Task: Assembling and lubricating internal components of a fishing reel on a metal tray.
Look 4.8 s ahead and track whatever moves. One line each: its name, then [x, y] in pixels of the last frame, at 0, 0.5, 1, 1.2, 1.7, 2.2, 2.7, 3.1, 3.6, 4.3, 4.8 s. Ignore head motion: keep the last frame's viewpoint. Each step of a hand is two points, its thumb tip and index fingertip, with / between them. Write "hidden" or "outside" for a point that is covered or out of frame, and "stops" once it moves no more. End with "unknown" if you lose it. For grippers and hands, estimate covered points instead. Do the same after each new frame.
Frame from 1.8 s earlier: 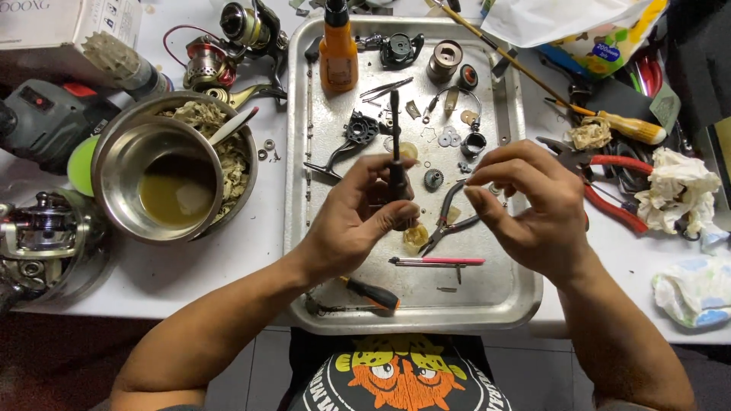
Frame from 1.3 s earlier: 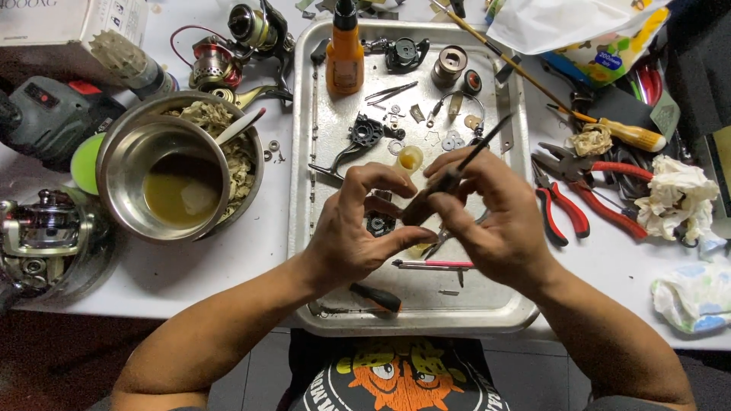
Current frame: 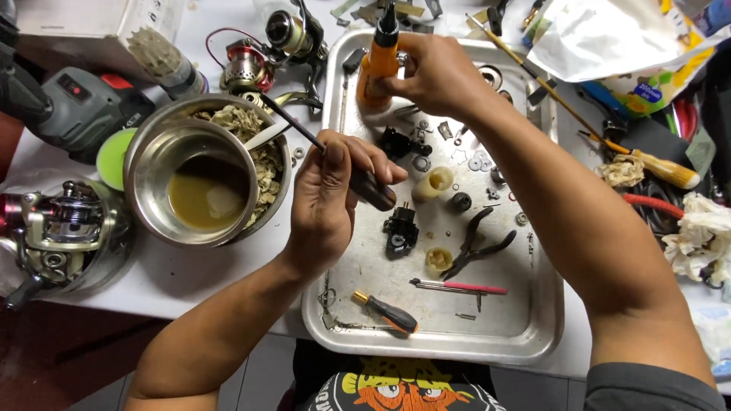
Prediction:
flathead screwdriver with dark wooden handle: [335, 156] [366, 169] [365, 167] [365, 168] [364, 169] [363, 169] [361, 169] [320, 152] [342, 150] [447, 240] [451, 258]
orange oil bottle with black nozzle: [379, 69] [598, 127] [525, 246] [521, 246] [521, 248] [523, 247] [536, 241] [514, 93] [382, 70] stops
left hand: [336, 151]/[366, 168] [382, 177]/[397, 195] [381, 167]/[397, 187] [382, 167]/[399, 189] [380, 170]/[397, 189] [381, 169]/[397, 189] [388, 175]/[393, 185] [348, 148]/[345, 149] [369, 170]/[370, 132] [467, 270]/[440, 159] [412, 227]/[392, 145]
right hand: [380, 85]/[377, 63] [575, 152]/[602, 111] [537, 248]/[532, 225] [532, 240]/[527, 225] [534, 238]/[527, 228] [539, 239]/[529, 229] [550, 259]/[545, 219] [496, 111]/[505, 71] [379, 87]/[379, 58] [436, 276]/[439, 246] [436, 286]/[444, 238]

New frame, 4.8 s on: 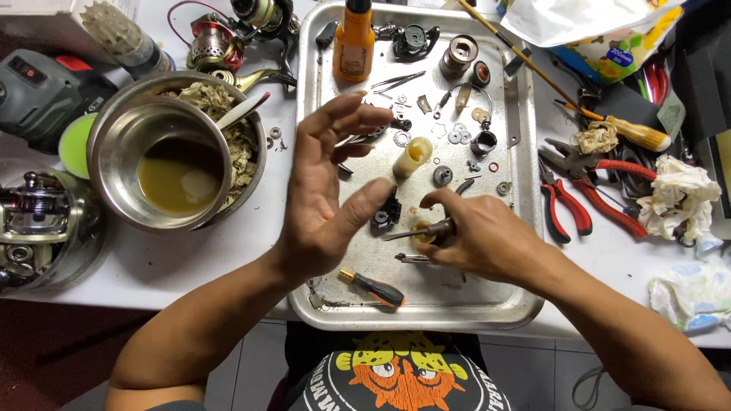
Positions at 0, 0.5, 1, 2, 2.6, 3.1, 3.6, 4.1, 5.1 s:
flathead screwdriver with dark wooden handle: [432, 229] [465, 210] [475, 208] [551, 199] [541, 200] [531, 212] [530, 206] [521, 214] [524, 218]
small translucent grease cup: [423, 236] [443, 215] [441, 201] [424, 181] [427, 188] [429, 188] [430, 191] [430, 191] [434, 197]
left hand: [383, 187]/[359, 103] [394, 185]/[394, 163] [424, 202]/[433, 181] [404, 184]/[416, 162] [408, 193]/[418, 167] [413, 194]/[418, 168] [416, 195]/[421, 173] [414, 193]/[423, 173] [419, 197]/[431, 182]
right hand: [418, 258]/[424, 211] [439, 244]/[440, 205] [432, 228]/[438, 187] [548, 221]/[579, 178] [539, 215]/[566, 178] [519, 224]/[537, 196] [514, 215]/[536, 187] [500, 226]/[521, 201] [504, 229]/[523, 203]

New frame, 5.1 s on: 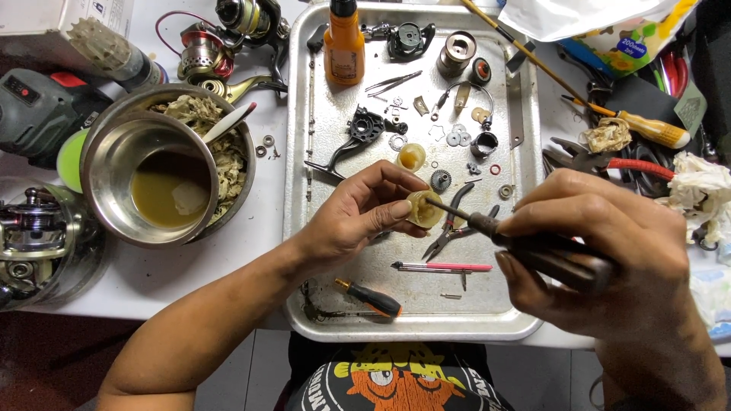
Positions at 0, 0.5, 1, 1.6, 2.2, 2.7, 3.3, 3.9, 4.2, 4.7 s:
right hand: [491, 250]/[511, 223] [492, 251]/[513, 221] [496, 240]/[519, 206] [494, 237]/[517, 206] [483, 243]/[505, 213] [489, 234]/[505, 208] [498, 236]/[522, 209] [495, 236]/[514, 207] [493, 228]/[513, 206] [505, 237]/[526, 207]

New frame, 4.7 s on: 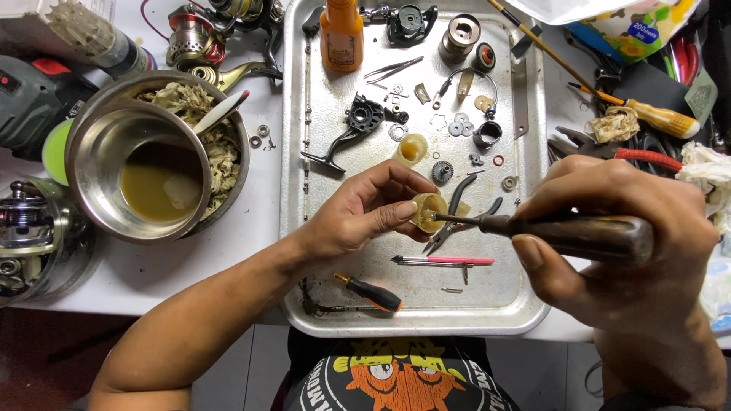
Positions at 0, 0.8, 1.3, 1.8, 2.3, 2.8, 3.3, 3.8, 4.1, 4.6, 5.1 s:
flathead screwdriver with dark wooden handle: [528, 228] [523, 226] [520, 232] [518, 258] [528, 221] [525, 214] [514, 230] [528, 230] [527, 226] [525, 221] [517, 228]
small translucent grease cup: [429, 212] [430, 214] [429, 216] [428, 218] [422, 205] [419, 199] [425, 207] stops
left hand: [412, 209]/[434, 193] [412, 209]/[435, 193] [412, 211]/[433, 196] [410, 212]/[431, 201] [405, 203]/[421, 187] [399, 197]/[415, 179] [406, 206]/[422, 186] [409, 208]/[421, 188] stops
right hand: [512, 235]/[535, 203] [508, 238]/[513, 208] [503, 242]/[515, 213] [519, 272]/[506, 272] [515, 232]/[524, 206] [522, 235]/[533, 189] [500, 248]/[506, 214] [522, 245]/[533, 198] [513, 229]/[531, 199] [515, 228]/[529, 197] [504, 241]/[510, 207]

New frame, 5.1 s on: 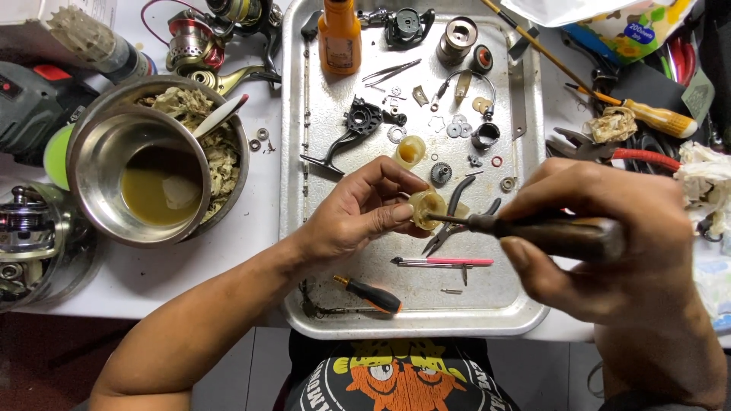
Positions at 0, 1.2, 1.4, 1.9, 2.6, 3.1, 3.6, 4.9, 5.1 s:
flathead screwdriver with dark wooden handle: [512, 228] [521, 227] [523, 225] [518, 228] [526, 237] [519, 226] [510, 238] stops
right hand: [499, 241]/[505, 207] [512, 242]/[523, 206] [515, 234]/[521, 203] [506, 234]/[514, 208] [518, 248]/[517, 213] [505, 229]/[510, 210] [492, 245]/[500, 222] [483, 245]/[493, 223] [484, 243]/[495, 225]

